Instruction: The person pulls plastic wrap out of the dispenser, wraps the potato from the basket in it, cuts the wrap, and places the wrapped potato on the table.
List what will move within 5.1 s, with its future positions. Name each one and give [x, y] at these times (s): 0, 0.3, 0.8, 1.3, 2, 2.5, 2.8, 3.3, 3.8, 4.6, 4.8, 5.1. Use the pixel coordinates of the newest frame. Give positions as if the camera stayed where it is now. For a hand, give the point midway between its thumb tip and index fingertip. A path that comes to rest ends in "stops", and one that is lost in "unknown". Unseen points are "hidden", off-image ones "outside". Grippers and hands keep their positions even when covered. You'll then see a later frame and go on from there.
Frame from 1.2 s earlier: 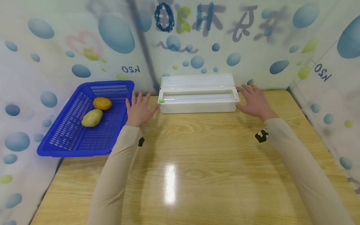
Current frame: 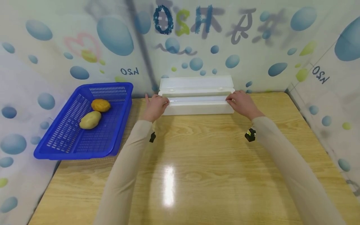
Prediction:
left hand: [166, 104] [165, 102] [165, 103] [165, 101] [166, 99] [165, 97] [165, 96] [165, 93] stops
right hand: [225, 101] [224, 100] [225, 97] [225, 95] [225, 95] [225, 94] [225, 93] [226, 90] [227, 89] stops

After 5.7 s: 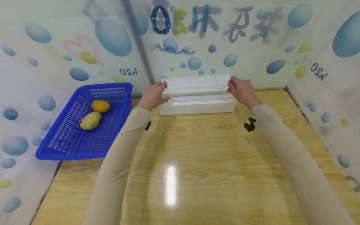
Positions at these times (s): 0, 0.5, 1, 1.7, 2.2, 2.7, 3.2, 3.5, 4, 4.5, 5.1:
clear plastic wrap sheet: [198, 92] [197, 92] [196, 92] [195, 85] [194, 80] [195, 76] [195, 70] [195, 67] [195, 62] [197, 65] [196, 90]
left hand: [164, 94] [160, 94] [159, 90] [153, 74] [150, 64] [147, 54] [143, 42] [139, 33] [133, 22] [133, 33] [131, 80]
right hand: [226, 85] [227, 85] [227, 84] [228, 71] [231, 59] [236, 48] [240, 36] [243, 26] [248, 12] [256, 22] [263, 68]

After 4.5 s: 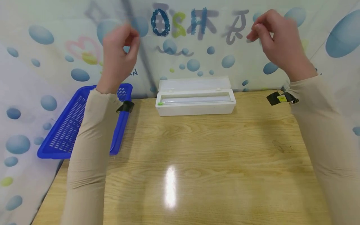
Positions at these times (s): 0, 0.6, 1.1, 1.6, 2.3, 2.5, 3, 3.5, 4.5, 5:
clear plastic wrap sheet: [196, 66] [195, 89] [197, 111] [197, 130] [197, 135] stops
left hand: [135, 36] [133, 80] [141, 119] [156, 155] [159, 170] [158, 174] [159, 168] [160, 169] [161, 169] [158, 166]
right hand: [252, 25] [258, 69] [258, 109] [238, 152] [233, 171] [232, 172] [231, 167] stops

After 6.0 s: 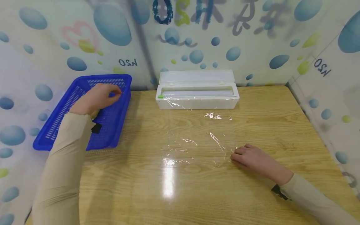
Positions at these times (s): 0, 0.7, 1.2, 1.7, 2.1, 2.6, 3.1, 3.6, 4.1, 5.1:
pale yellow potato: [89, 112] [89, 112] [92, 113] [94, 113] [94, 102] [106, 95] [127, 97] [149, 106] [173, 121] [200, 135]
left hand: [117, 96] [91, 104] [92, 109] [95, 109] [97, 99] [109, 94] [128, 97] [151, 107] [174, 123] [200, 139]

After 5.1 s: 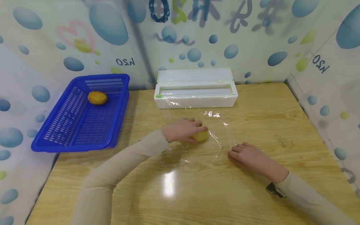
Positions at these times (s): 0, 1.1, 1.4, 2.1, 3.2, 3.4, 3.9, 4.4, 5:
clear plastic wrap sheet: [197, 129] [198, 129] [198, 128] [197, 126] [198, 130] [198, 130] [198, 126] [197, 123] [197, 122]
left hand: [199, 137] [198, 134] [178, 137] [169, 160] [158, 167] [158, 167] [155, 156] [155, 139] [157, 132]
right hand: [228, 159] [228, 158] [228, 158] [232, 147] [234, 160] [234, 160] [233, 151] [232, 133] [228, 128]

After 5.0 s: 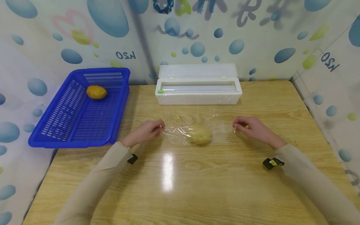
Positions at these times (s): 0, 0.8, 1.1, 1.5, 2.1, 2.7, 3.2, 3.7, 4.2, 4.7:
left hand: [158, 129] [166, 130] [168, 133] [168, 133] [170, 140] [167, 135] [168, 135] [176, 136] [179, 138] [182, 136]
right hand: [231, 126] [227, 128] [225, 132] [226, 134] [227, 137] [219, 137] [218, 138] [213, 137] [212, 137] [205, 136]

